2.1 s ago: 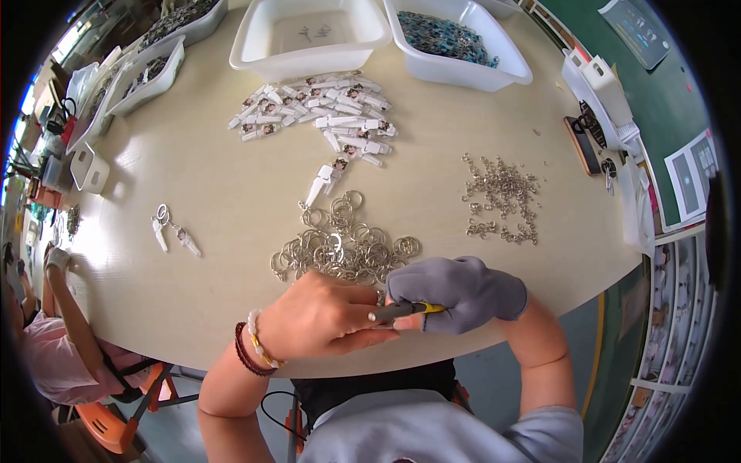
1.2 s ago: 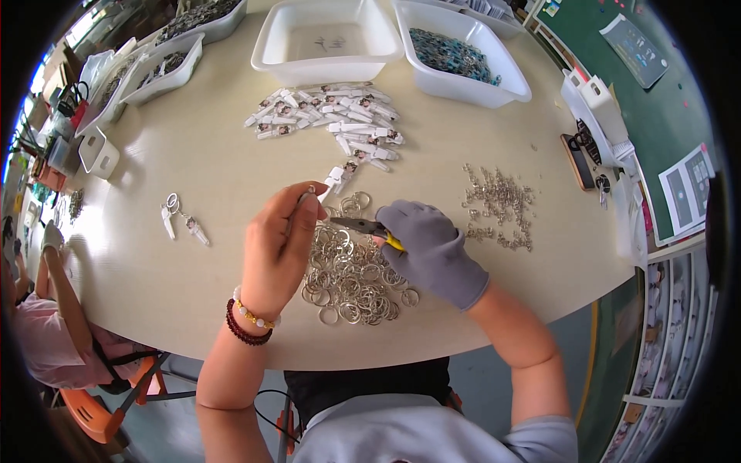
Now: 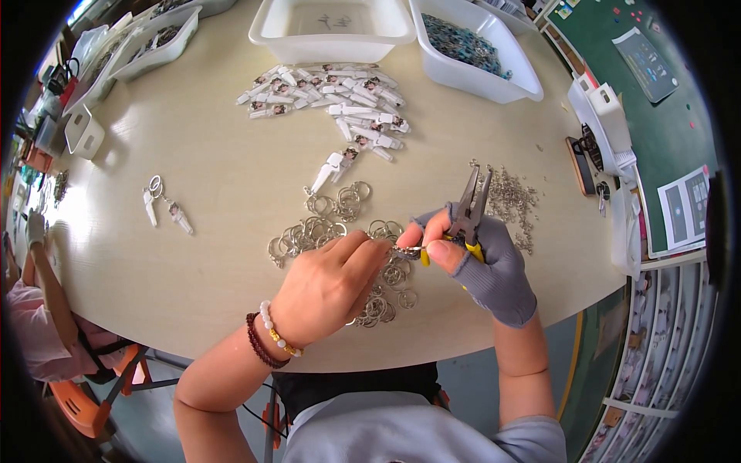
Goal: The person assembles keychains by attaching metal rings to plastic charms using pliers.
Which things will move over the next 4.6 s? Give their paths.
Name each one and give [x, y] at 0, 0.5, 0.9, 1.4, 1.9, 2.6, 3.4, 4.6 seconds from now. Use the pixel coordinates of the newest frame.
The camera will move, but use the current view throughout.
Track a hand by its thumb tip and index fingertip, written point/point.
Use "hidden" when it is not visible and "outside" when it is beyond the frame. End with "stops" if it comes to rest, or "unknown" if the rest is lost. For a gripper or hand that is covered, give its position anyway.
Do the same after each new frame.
yellow-handled pliers: [468, 220] [434, 244] [420, 246] [414, 249] [376, 258] [481, 192] [441, 204] [426, 251]
white figure charm: hidden hidden hidden hidden hidden [159, 198] [172, 210] [172, 210]
metal key ring with chain: [413, 248] [389, 237] [390, 243] [356, 239] [335, 246] [197, 186] [157, 181] [157, 181]
left hand: [374, 266]/[382, 251] [361, 262]/[381, 232] [370, 264]/[387, 247] [337, 251]/[355, 234] [321, 244]/[334, 233] [166, 201]/[168, 172] [327, 163]/[320, 147] [387, 287]/[393, 271]
right hand: [429, 245]/[423, 244] [413, 260]/[420, 239] [398, 260]/[410, 244] [402, 264]/[386, 226] [379, 290]/[390, 242] [484, 204]/[490, 197] [453, 223]/[456, 211] [406, 280]/[408, 267]

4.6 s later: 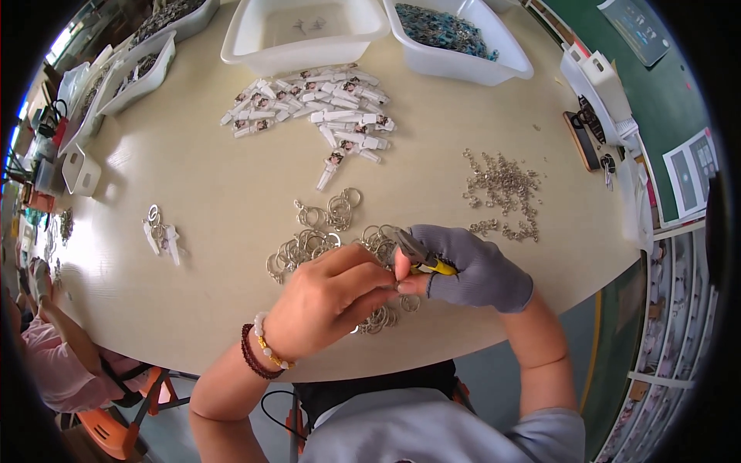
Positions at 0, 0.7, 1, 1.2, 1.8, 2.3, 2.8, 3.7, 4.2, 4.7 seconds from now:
yellow-handled pliers: [419, 253] [409, 252] [412, 241] [415, 234] [383, 249] [426, 224] [463, 196] [461, 197] [388, 270] [389, 267]
white figure charm: hidden hidden hidden hidden [287, 229] [323, 241] hidden hidden hidden hidden
left hand: [384, 293]/[388, 277] [355, 281]/[382, 259] [367, 282]/[385, 264] [366, 267]/[371, 249] [312, 213]/[310, 204] [342, 234]/[345, 221] [375, 267]/[381, 253] [367, 264]/[373, 246] [329, 239]/[335, 216] [329, 237]/[334, 215]
right hand: [402, 284]/[402, 272] [396, 267]/[397, 257] [387, 277]/[392, 270] [386, 256]/[392, 249] [388, 260]/[395, 243] [411, 246]/[415, 237] [428, 240]/[431, 230] [430, 238]/[430, 226] [397, 277]/[400, 259] [393, 282]/[396, 264]

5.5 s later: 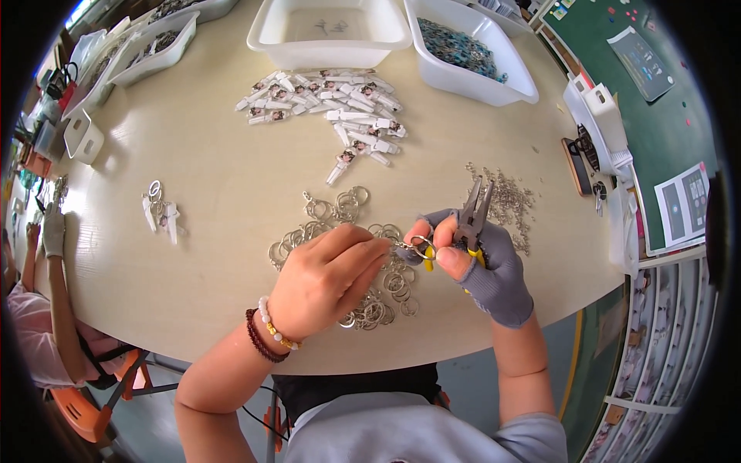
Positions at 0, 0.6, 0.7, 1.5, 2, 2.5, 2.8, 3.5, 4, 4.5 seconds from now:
yellow-handled pliers: [471, 225] [467, 195] [447, 207] [391, 250] [394, 248] [397, 248] [397, 249] [398, 250] [415, 241] [403, 251]
metal key ring with chain: [421, 247] [367, 247] [364, 248] [347, 251] [343, 246] [348, 250] [347, 251] [354, 252] stops
left hand: [376, 262]/[383, 246] [351, 246]/[367, 221] [348, 248]/[365, 222] [339, 245]/[350, 227] [324, 236]/[343, 211] [334, 238]/[352, 214] [331, 238]/[350, 215] [325, 248]/[354, 225] [334, 246]/[353, 220] [328, 246]/[359, 218]
right hand: [438, 254]/[435, 249] [455, 220]/[429, 210] [439, 242]/[414, 221] [399, 269]/[397, 233] [404, 264]/[403, 229] [410, 262]/[411, 232] [407, 265]/[407, 231] [411, 269]/[417, 250] [414, 254]/[418, 221] [407, 265]/[411, 233]

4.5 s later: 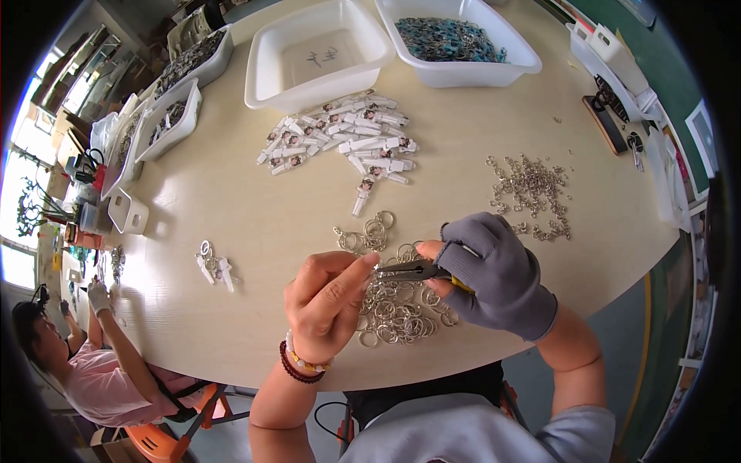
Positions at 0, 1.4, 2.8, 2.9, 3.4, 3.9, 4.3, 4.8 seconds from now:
yellow-handled pliers: [426, 270] [431, 265] [479, 194] [478, 192] [463, 201] [460, 233] [454, 253] [431, 299]
white figure charm: [362, 196] [362, 196] [362, 196] [362, 196] [357, 192] [418, 271] [403, 289] [336, 243]
metal key ring with chain: [379, 280] [380, 280] [203, 251] hidden hidden hidden hidden hidden
left hand: [356, 278]/[372, 252] [366, 275]/[373, 254] [228, 280]/[211, 252] [259, 264]/[244, 237] [360, 198]/[343, 188] [413, 277]/[417, 253] [417, 294]/[424, 275] [359, 238]/[361, 224]
right hand: [433, 282]/[430, 252] [440, 278]/[443, 253] [492, 205]/[496, 196] [490, 205]/[497, 195] [467, 215]/[472, 200] [445, 269]/[449, 255] [439, 286]/[443, 273] [441, 306]/[439, 287]

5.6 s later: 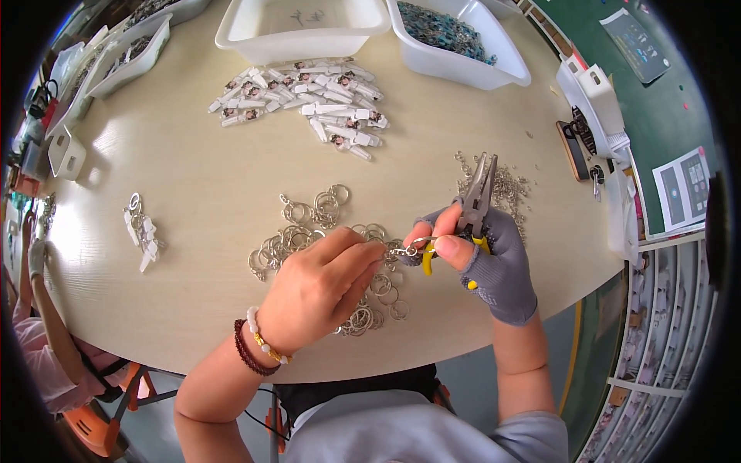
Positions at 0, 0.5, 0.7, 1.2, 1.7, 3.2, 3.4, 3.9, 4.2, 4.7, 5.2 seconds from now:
yellow-handled pliers: [475, 211] [469, 215] [486, 186] [405, 263] [410, 245] [382, 255] [383, 250] [389, 245] [387, 239] [472, 190] [459, 192]
metal key ring with chain: [420, 244] [418, 248] [372, 250] [360, 274] [374, 264] [334, 261] [332, 258] [334, 254] [334, 247] [155, 217] hidden
left hand: [369, 267]/[379, 251] [366, 264]/[374, 247] [354, 256]/[371, 230] [341, 257]/[370, 231] [358, 266]/[371, 243] [319, 249]/[333, 223] [313, 246]/[329, 218] [309, 238]/[332, 214] [309, 237]/[332, 213] [148, 237]/[145, 208] [324, 168]/[335, 133]
right hand: [436, 242]/[431, 237] [434, 248]/[429, 239] [473, 213]/[452, 198] [395, 273]/[404, 245] [386, 260]/[389, 243] [380, 275]/[391, 234] [385, 270]/[396, 229] [393, 262]/[406, 232] [395, 259]/[409, 230] [482, 204]/[488, 197] [471, 207]/[477, 196]

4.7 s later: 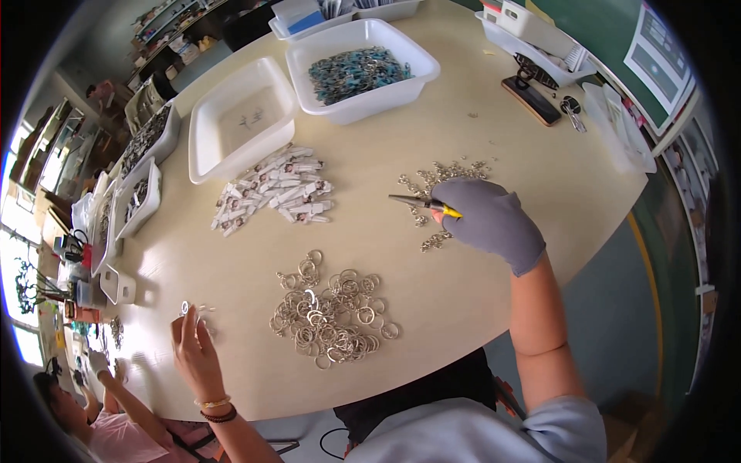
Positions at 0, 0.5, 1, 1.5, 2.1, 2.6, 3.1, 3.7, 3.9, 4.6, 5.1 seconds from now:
yellow-handled pliers: [427, 204] [428, 208] [408, 197] [392, 212] [372, 256] [367, 265] [364, 290] [371, 269] [386, 254] [386, 235] [385, 239]
white figure charm: hidden hidden hidden [293, 203] [354, 295] [329, 297] [290, 268] [284, 267] [302, 269] hidden hidden
metal key ring with chain: hidden hidden hidden hidden hidden hidden hidden [364, 283] [378, 272] [364, 266] [364, 268]
left hand: [203, 325]/[195, 306] [306, 239]/[302, 211] [313, 219]/[316, 203] [307, 223]/[309, 213] [359, 301]/[363, 289] [339, 292]/[336, 279] [299, 267]/[299, 256] [293, 264]/[294, 257] [311, 269]/[311, 262] [355, 297]/[353, 287] [354, 297]/[352, 288]
right hand: [441, 212]/[446, 203] [445, 215]/[446, 203] [418, 212]/[423, 204] [392, 227]/[389, 220] [368, 295]/[369, 279] [350, 283]/[354, 272] [377, 296]/[371, 280] [374, 284]/[376, 264] [380, 269]/[387, 253] [367, 265]/[368, 259] [368, 268]/[367, 259]

